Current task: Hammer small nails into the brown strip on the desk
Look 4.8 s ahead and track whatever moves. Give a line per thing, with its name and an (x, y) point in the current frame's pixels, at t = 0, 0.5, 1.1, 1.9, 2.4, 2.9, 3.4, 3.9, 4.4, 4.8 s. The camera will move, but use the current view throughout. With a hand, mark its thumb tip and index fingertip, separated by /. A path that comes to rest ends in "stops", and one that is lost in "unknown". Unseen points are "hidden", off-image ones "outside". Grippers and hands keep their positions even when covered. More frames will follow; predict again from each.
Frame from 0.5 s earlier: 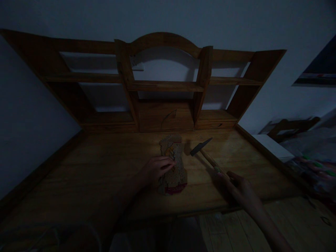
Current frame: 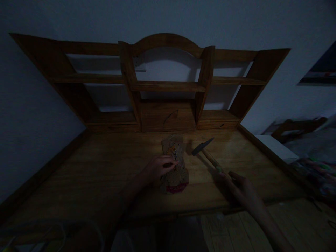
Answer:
left hand: (175, 166)/(178, 165) (175, 165)/(177, 164) (175, 166)/(179, 164) (171, 156)/(172, 156) (173, 160)/(173, 160) (172, 165)/(173, 163) (171, 164)/(172, 162) (165, 163)/(165, 163) unknown

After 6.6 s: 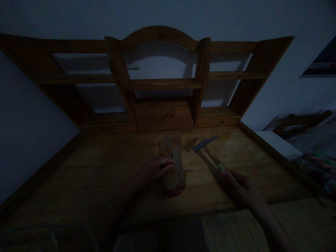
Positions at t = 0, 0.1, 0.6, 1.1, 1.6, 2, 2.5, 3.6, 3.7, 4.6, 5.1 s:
small metal nail: (188, 170) (188, 170) (188, 170) (188, 170) (188, 170) (188, 170) (188, 170) (180, 148) (163, 145) (171, 166) (172, 165)
left hand: (172, 166)/(174, 163) (171, 166)/(174, 162) (169, 164)/(173, 162) (172, 166)/(176, 165) (169, 165)/(177, 159) (166, 166)/(178, 161) (165, 166)/(178, 160) (181, 153)/(182, 151) (164, 148)/(163, 146) (171, 168)/(172, 166) (171, 169)/(173, 167)

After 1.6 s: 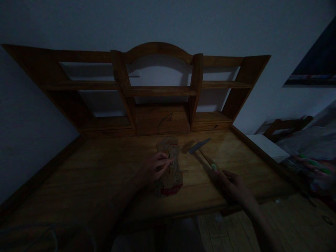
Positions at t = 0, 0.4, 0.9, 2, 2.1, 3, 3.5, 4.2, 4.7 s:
hammer with wooden handle: (208, 160) (208, 161) (208, 160) (210, 161) (210, 161) (208, 162) (206, 162) (206, 163) (203, 166)
small metal nail: (184, 171) (184, 171) (184, 171) (177, 149) (161, 146) (169, 166) stops
left hand: (167, 165)/(174, 160) (163, 167)/(175, 161) (163, 166)/(175, 160) (177, 153)/(179, 151) (163, 148)/(162, 146) (168, 168)/(169, 166) stops
right hand: (218, 173)/(218, 181) (218, 173)/(219, 182) (217, 172)/(218, 182) (220, 172)/(217, 180) (221, 172)/(218, 180) (218, 173)/(219, 181) (217, 174)/(218, 182) (217, 174)/(218, 182) (216, 179)/(219, 182)

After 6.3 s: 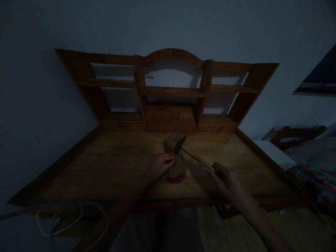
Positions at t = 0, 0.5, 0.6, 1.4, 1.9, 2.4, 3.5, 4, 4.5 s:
hammer with wooden handle: (198, 159) (198, 160) (198, 160) (209, 157) (207, 154) (208, 153) (210, 152) (208, 153) hidden
left hand: (174, 160)/(177, 159) (174, 160)/(177, 159) (174, 161)/(177, 159) (173, 160)/(175, 160) (168, 142)/(169, 141) (181, 149)/(180, 147) (181, 137)/(182, 137) (170, 147)/(172, 145) (173, 153)/(175, 153)
right hand: (208, 171)/(212, 173) (209, 171)/(213, 173) (208, 171)/(212, 174) (216, 167)/(218, 173) (217, 164)/(218, 173) (217, 163)/(217, 174) stops

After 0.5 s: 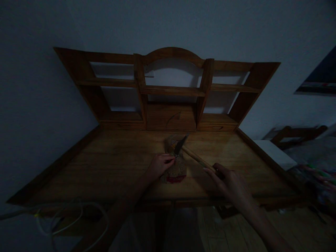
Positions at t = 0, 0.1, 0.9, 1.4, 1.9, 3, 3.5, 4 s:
hammer with wooden handle: (199, 160) (199, 160) (209, 157) (208, 154) (208, 153) (210, 152) (209, 153) hidden
left hand: (174, 160)/(177, 159) (174, 160)/(177, 159) (174, 160)/(175, 160) (169, 142)/(169, 141) (181, 149)/(180, 147) (182, 136)/(182, 137) (170, 146)/(172, 145) (174, 152)/(175, 153)
right hand: (209, 171)/(213, 173) (209, 171)/(213, 173) (216, 167)/(218, 173) (217, 164)/(218, 173) (217, 163)/(218, 174) stops

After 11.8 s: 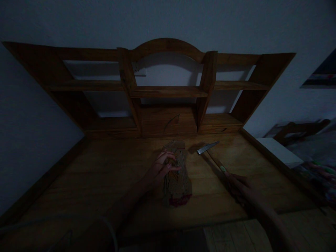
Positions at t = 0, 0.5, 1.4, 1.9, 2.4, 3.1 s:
hammer with wooden handle: (218, 163) (218, 163) (220, 164) (222, 170) (221, 168) (219, 165)
brown cardboard strip: (177, 171) (177, 171) (177, 171) (177, 172) (170, 172) (167, 169)
left hand: (171, 165)/(181, 169) (170, 166)/(181, 167) (164, 164)/(163, 160) (188, 192)/(173, 172) (163, 187)/(160, 172) (154, 180)/(152, 175)
right hand: (229, 176)/(228, 185) (228, 176)/(228, 185) (231, 176)/(232, 186) (233, 179)/(235, 189) (232, 178)/(232, 187) (231, 177)/(229, 186)

